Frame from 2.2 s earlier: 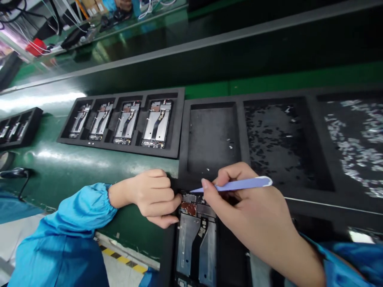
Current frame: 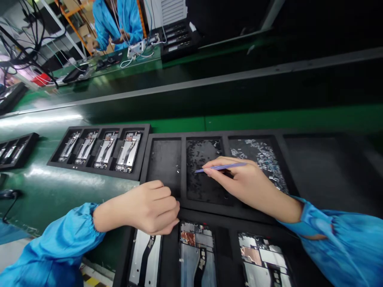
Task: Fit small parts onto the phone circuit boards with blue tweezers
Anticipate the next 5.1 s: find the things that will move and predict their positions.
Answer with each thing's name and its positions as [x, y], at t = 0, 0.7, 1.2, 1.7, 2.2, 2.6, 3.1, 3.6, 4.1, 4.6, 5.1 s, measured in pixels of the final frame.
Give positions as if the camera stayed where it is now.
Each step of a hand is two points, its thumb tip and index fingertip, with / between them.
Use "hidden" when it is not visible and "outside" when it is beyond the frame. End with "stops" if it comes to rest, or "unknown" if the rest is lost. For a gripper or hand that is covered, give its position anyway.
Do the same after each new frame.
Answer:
blue tweezers: [221, 167] [275, 164] [305, 222] [297, 219] [312, 232] [316, 238] [313, 241] outside outside [255, 169] [252, 169]
left hand: [177, 218]/[175, 209] [192, 237]/[182, 232] [238, 252]/[237, 245] [233, 249]/[238, 243] [240, 259]/[242, 239] [244, 262]/[244, 240] [243, 260]/[246, 238] [242, 264]/[253, 240] [239, 271]/[244, 236] [242, 269]/[239, 236] [239, 265]/[238, 237]
right hand: [207, 168]/[205, 174] [240, 171]/[254, 189] [274, 214]/[311, 256] [276, 217]/[272, 191] [284, 223]/[307, 241] [284, 226]/[314, 247] [282, 226]/[308, 246] [380, 190]/[363, 194] [321, 186]/[306, 186] [239, 172]/[239, 178] [235, 172]/[244, 181]

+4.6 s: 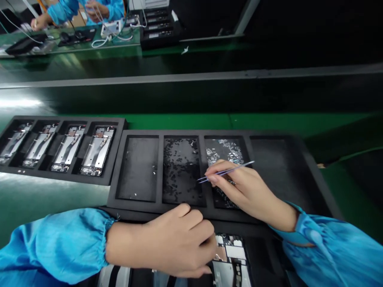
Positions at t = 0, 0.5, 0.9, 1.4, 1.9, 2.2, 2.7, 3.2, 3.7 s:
blue tweezers: [226, 171] [223, 171] [337, 170] outside [364, 247] [363, 247] outside outside outside
left hand: [211, 271]/[210, 237] [209, 267]/[208, 238] [206, 266]/[210, 235] [283, 282]/[279, 246] [291, 275]/[278, 240] [286, 275]/[280, 238] [282, 272]/[288, 239] [290, 272]/[295, 246] [296, 279]/[289, 245]
right hand: [212, 175]/[212, 181] [208, 174]/[215, 183] [274, 164]/[284, 183] [341, 239]/[345, 262] [332, 242]/[336, 256] [340, 245]/[346, 262] outside outside outside/[371, 222]

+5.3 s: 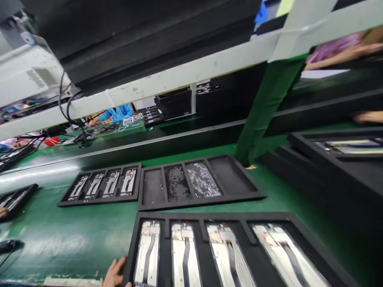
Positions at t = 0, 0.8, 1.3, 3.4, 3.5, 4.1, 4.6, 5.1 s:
blue tweezers: hidden hidden hidden hidden hidden [298, 183] [233, 164] [231, 172]
black foam tray of four phones: hidden [169, 142] [183, 146] [232, 138] stops
black foam tray of four phones: [103, 184] [103, 184] [103, 184] [103, 184] [226, 260] [210, 265] [222, 248] [222, 248]

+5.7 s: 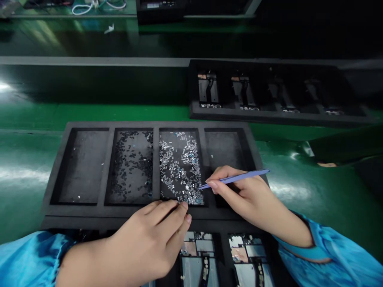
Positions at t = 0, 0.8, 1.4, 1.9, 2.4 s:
blue tweezers: [233, 179] [221, 235] [219, 234] [340, 274] [310, 263]
left hand: [181, 234]/[190, 219] [182, 237]/[188, 219] [179, 240]/[187, 219] [199, 283]/[211, 246] outside/[219, 260]
right hand: [209, 179]/[210, 189] [204, 211]/[198, 210] [208, 215]/[195, 208] [292, 259]/[279, 255] [278, 259]/[258, 252]

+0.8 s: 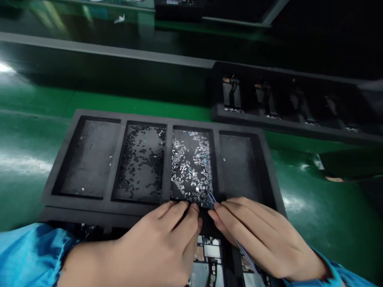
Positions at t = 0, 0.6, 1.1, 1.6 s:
blue tweezers: [236, 242] [238, 241] outside [335, 279]
left hand: [196, 241]/[200, 222] [192, 244]/[199, 221] outside/[223, 252] outside/[229, 267]
right hand: [217, 214]/[211, 213] [225, 219]/[210, 211] [315, 273]/[300, 268] [300, 272]/[275, 263]

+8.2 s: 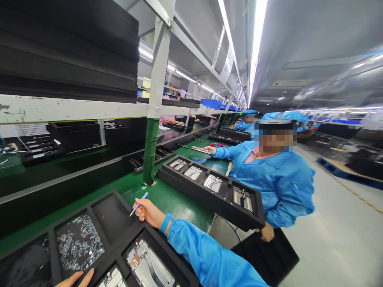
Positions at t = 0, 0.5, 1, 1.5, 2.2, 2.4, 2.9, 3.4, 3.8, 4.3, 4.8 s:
blue tweezers: [139, 204] [140, 205] [147, 207] [128, 203] [108, 252] [109, 252] [108, 224] [108, 224] [105, 224] [115, 234] [133, 223]
tiny silver part: hidden hidden hidden hidden hidden hidden hidden hidden [91, 248] [90, 267] [124, 248]
right hand: [135, 199]/[130, 201] [134, 201]/[130, 202] [139, 203]/[138, 210] [118, 211]/[119, 216] [99, 251]/[96, 254] [101, 253]/[96, 255] [99, 237]/[99, 239] [99, 236]/[100, 240] [94, 238]/[99, 241] [105, 248]/[102, 251] [119, 236]/[133, 243]

